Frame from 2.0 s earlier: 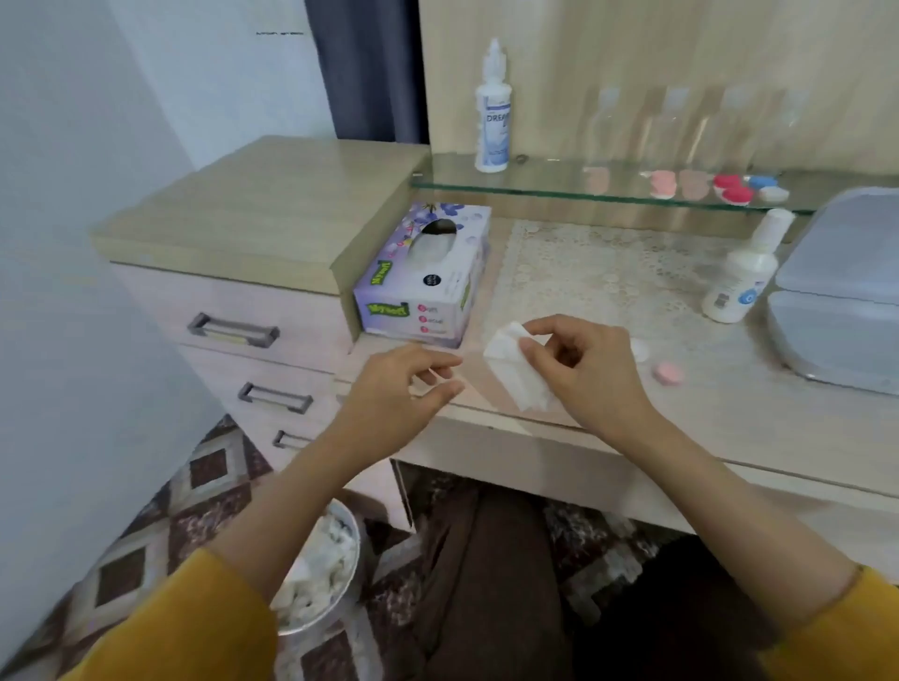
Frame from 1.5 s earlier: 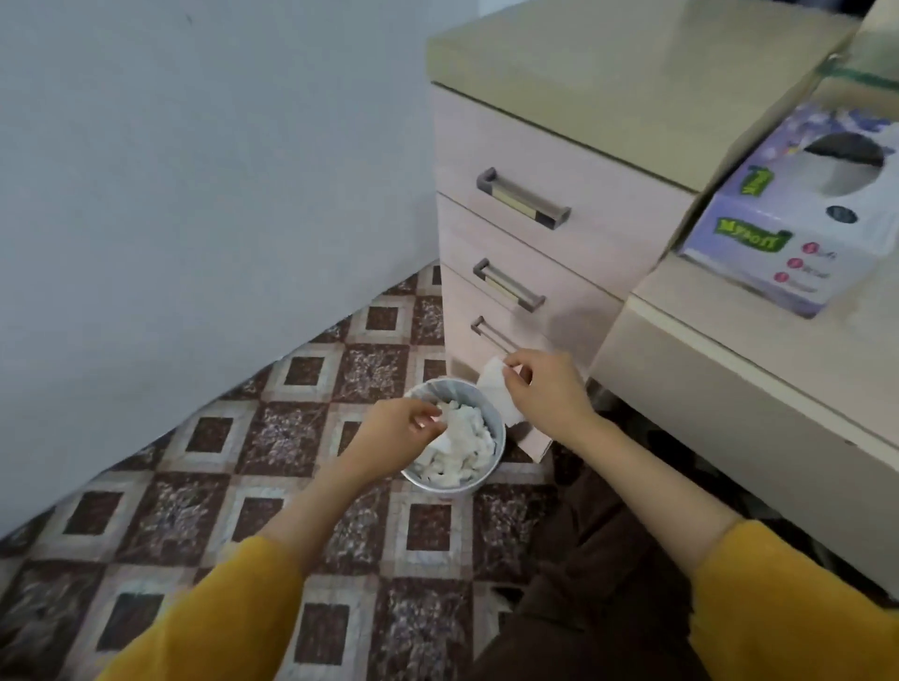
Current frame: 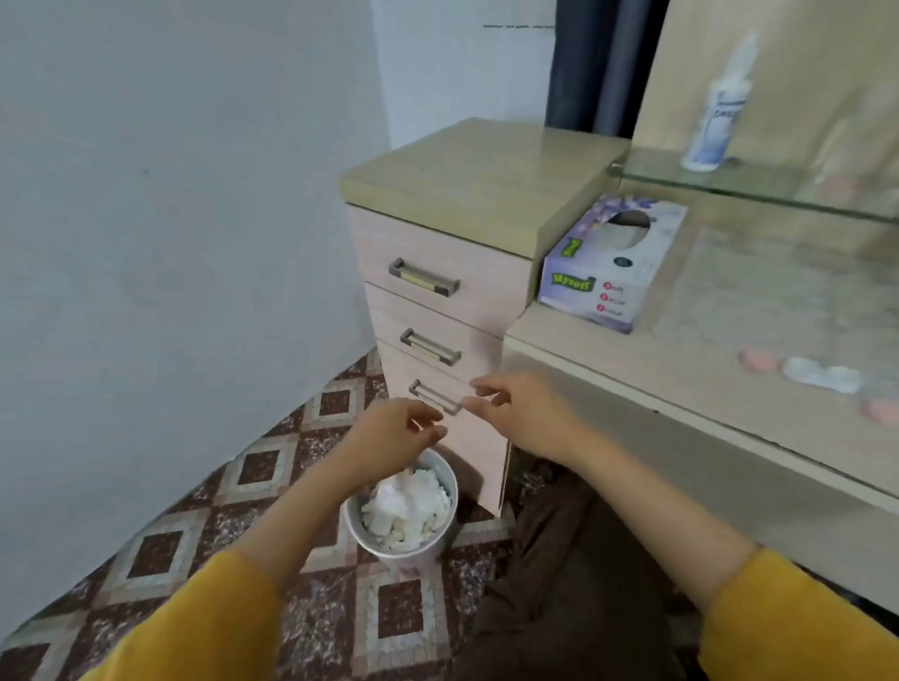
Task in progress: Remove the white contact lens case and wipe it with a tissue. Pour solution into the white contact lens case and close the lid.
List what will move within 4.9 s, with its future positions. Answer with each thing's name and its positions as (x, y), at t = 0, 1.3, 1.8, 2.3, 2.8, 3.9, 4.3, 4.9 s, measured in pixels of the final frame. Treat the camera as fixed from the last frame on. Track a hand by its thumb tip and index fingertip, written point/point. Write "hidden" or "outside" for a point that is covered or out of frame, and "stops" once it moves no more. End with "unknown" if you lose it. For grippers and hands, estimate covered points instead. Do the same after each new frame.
small white bottle cap: outside outside outside outside outside outside (772, 304) hidden
left hand: (446, 423)/(446, 411) (751, 348)/(763, 326) (750, 350)/(763, 326) (747, 346)/(752, 314) outside outside (771, 315)/(771, 300) (817, 373)/(819, 333)
right hand: (458, 394)/(465, 376) outside outside outside outside outside outside outside

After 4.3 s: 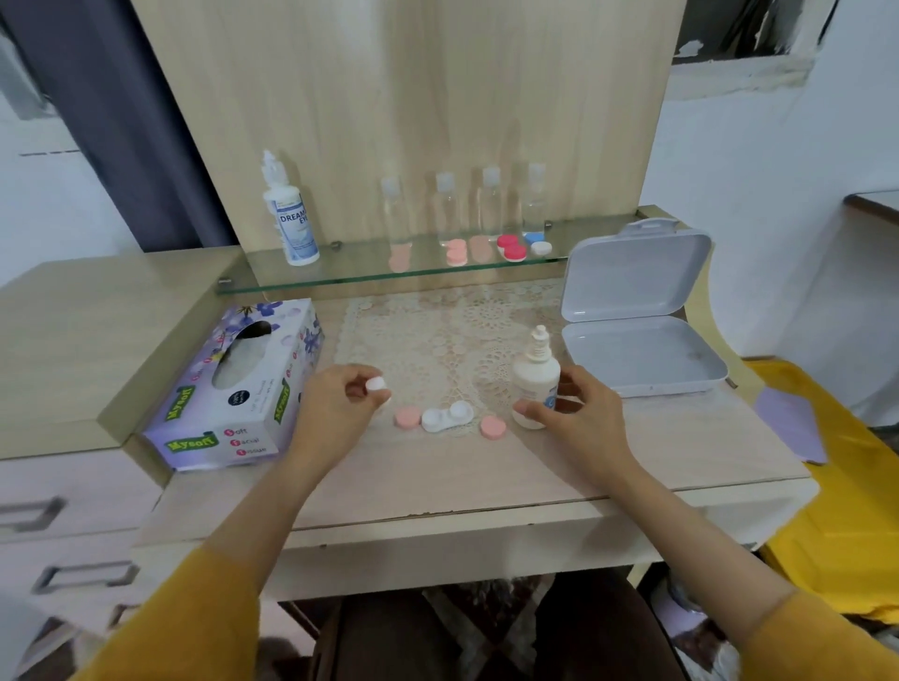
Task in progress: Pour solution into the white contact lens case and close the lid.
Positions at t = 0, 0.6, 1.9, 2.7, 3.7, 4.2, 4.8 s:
small white solution bottle: (535, 385) (513, 359) (472, 380) (483, 376) (496, 375) (496, 376) (527, 369)
small white bottle cap: (375, 385) hidden (359, 400) (359, 400) (359, 400) (359, 400) (367, 388)
left hand: (387, 388)/(383, 374) (436, 422)/(426, 386) (437, 423)/(433, 403) (436, 424)/(428, 402) (436, 424)/(427, 406) (436, 426)/(427, 407) (418, 403)/(415, 394)
right hand: (515, 401)/(534, 366) (497, 388)/(509, 343) (503, 394)/(468, 362) (499, 379)/(471, 345) (527, 384)/(493, 355) (526, 381)/(493, 355) (513, 389)/(530, 353)

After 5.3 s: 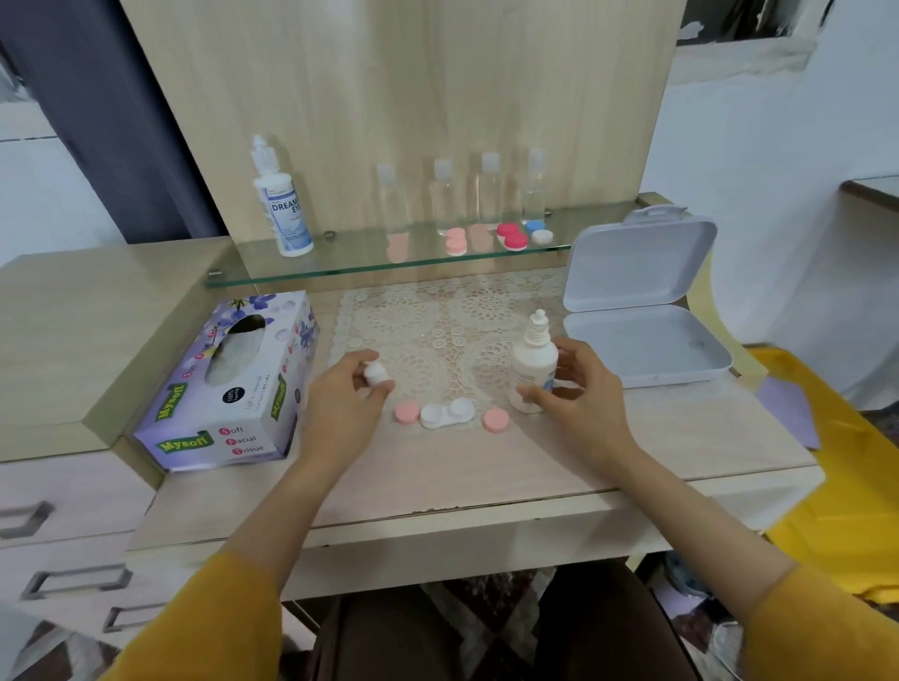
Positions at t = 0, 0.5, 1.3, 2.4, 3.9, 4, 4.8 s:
small white solution bottle: (534, 369) (532, 368) (533, 371) (532, 370) (534, 318) stops
small white bottle cap: (375, 372) (541, 300) (536, 318) (536, 317) (540, 269) stops
left hand: (389, 378)/(380, 352) (552, 313)/(559, 275) (539, 326)/(556, 300) (561, 319)/(552, 297) (376, 412)/(399, 383) (385, 421)/(410, 384) (416, 414)/(416, 394)
right hand: (519, 386)/(542, 343) (519, 386)/(543, 342) (518, 387)/(541, 343) (517, 386)/(541, 342) (539, 352)/(560, 325) (526, 372)/(532, 358) (453, 416)/(451, 403)

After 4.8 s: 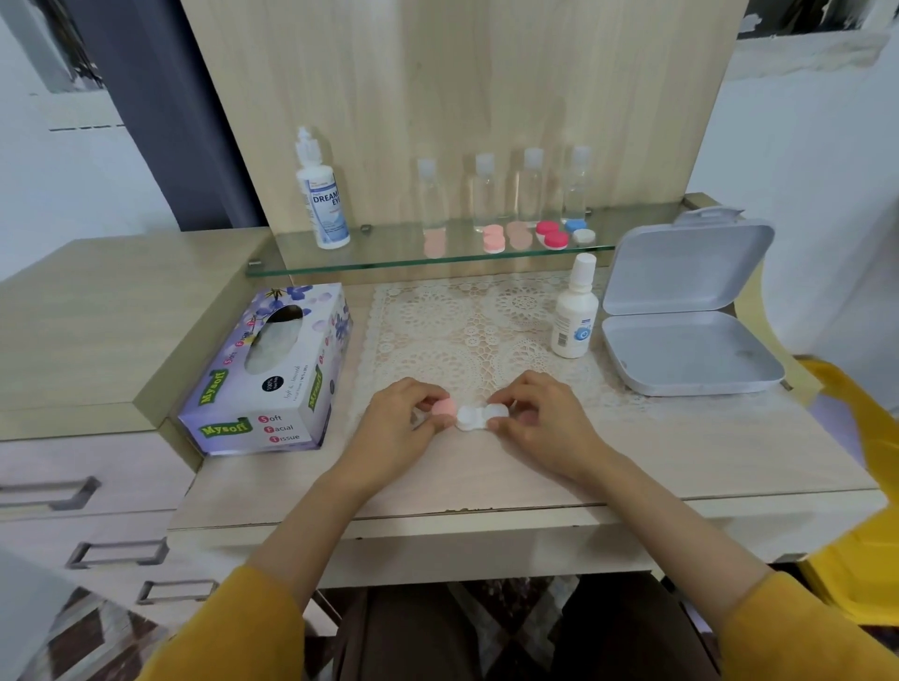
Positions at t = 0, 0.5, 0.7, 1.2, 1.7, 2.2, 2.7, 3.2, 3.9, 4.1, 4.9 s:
pink lens case lid: (444, 409) (466, 418) stops
pink lens case lid: hidden hidden hidden hidden hidden (540, 424) (501, 415) (496, 417) stops
left hand: (450, 412)/(449, 392) (467, 422)/(481, 397) (485, 430)/(466, 405) (473, 427)/(479, 405) (469, 430)/(479, 404) (480, 437)/(471, 395) (475, 428)/(474, 403) (475, 430)/(476, 408) (474, 432)/(473, 409) (474, 433)/(473, 411) (471, 429)/(480, 404)
right hand: (486, 416)/(485, 403) (483, 418)/(478, 397) (483, 419)/(480, 397) (481, 418)/(480, 402) (484, 420)/(483, 401) (536, 420)/(531, 413) (505, 409)/(486, 403) (478, 427)/(506, 410) (501, 419)/(489, 412) (499, 416)/(491, 409) (486, 432)/(490, 411)

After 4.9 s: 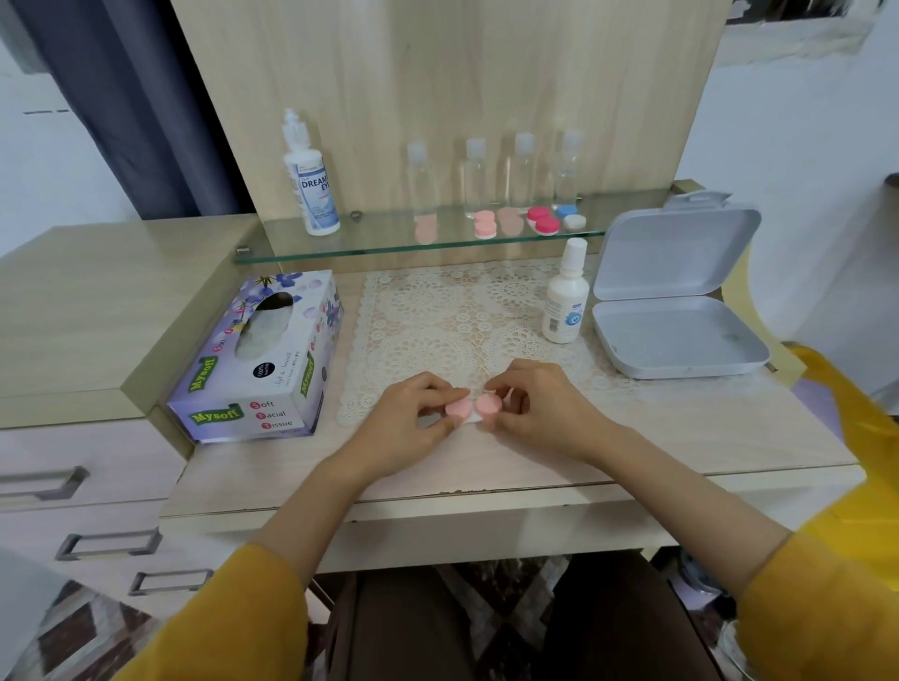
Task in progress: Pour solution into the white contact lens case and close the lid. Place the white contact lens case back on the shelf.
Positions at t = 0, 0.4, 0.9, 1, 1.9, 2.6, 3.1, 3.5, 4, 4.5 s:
white contact lens case: (473, 411) (460, 404) (466, 278) (462, 246) (459, 229) stops
pink lens case lid: (458, 407) (450, 406) (462, 282) (459, 250) hidden hidden hidden hidden (458, 228) (458, 228)
pink lens case lid: (487, 404) (467, 390) (473, 264) (470, 233) (464, 218) (464, 214) (461, 215) stops
white contact lens case: (485, 227) (485, 227) (485, 227) (485, 227) (485, 227) (485, 227) (488, 231) (486, 231) (476, 374) (480, 389)
pink lens case lid: (485, 227) (485, 227) (485, 227) (485, 227) (485, 227) (485, 227) (489, 230) (486, 231) (472, 381) (471, 394)
pink lens case lid: (485, 216) (485, 216) (485, 216) (485, 216) (485, 216) (485, 216) (483, 262) (481, 302) (479, 358) (487, 376)
left hand: (464, 413)/(472, 389) (454, 411)/(449, 410) (472, 280)/(464, 278) (469, 249)/(460, 248) (472, 216)/(452, 219) (472, 206)/(458, 202) (501, 224)/(500, 207) (500, 227)/(498, 207) (478, 390)/(478, 381) (483, 400)/(481, 370)
right hand: (479, 416)/(483, 396) (528, 399)/(540, 348) (532, 400)/(540, 352) (532, 401)/(540, 353) (538, 403)/(545, 375) (536, 405)/(545, 378) (536, 405)/(545, 378) (538, 401)/(544, 370) (534, 401)/(540, 355) (532, 393)/(534, 356)

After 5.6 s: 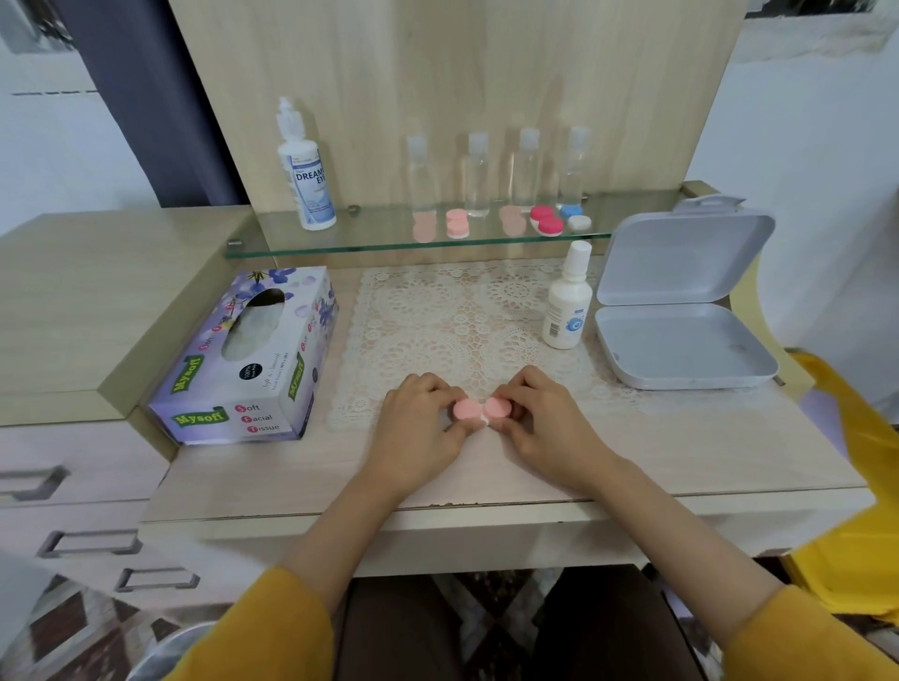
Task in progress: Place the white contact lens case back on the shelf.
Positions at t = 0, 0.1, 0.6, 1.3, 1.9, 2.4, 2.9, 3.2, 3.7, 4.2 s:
pink lens case lid: (466, 410) (466, 409) (467, 405) (428, 410) (434, 415) stops
pink lens case lid: (497, 407) (497, 408) (497, 405) (494, 407) (494, 406) (494, 409) (491, 407) (493, 406) (494, 405) (530, 408)
left hand: (481, 413)/(470, 396) (486, 412)/(465, 395) (475, 411)/(486, 378) (449, 423)/(442, 390) (474, 417)/(471, 397) (477, 420)/(471, 400) (476, 418)/(473, 401) (475, 418)/(471, 400) stops
right hand: (490, 416)/(486, 407) (490, 416)/(486, 404) (488, 413)/(488, 404) (489, 414)/(485, 400) (478, 420)/(494, 408) (492, 422)/(474, 405) (497, 409)/(471, 404) (484, 413)/(478, 401) (494, 404)/(472, 400) (514, 416)/(515, 392)

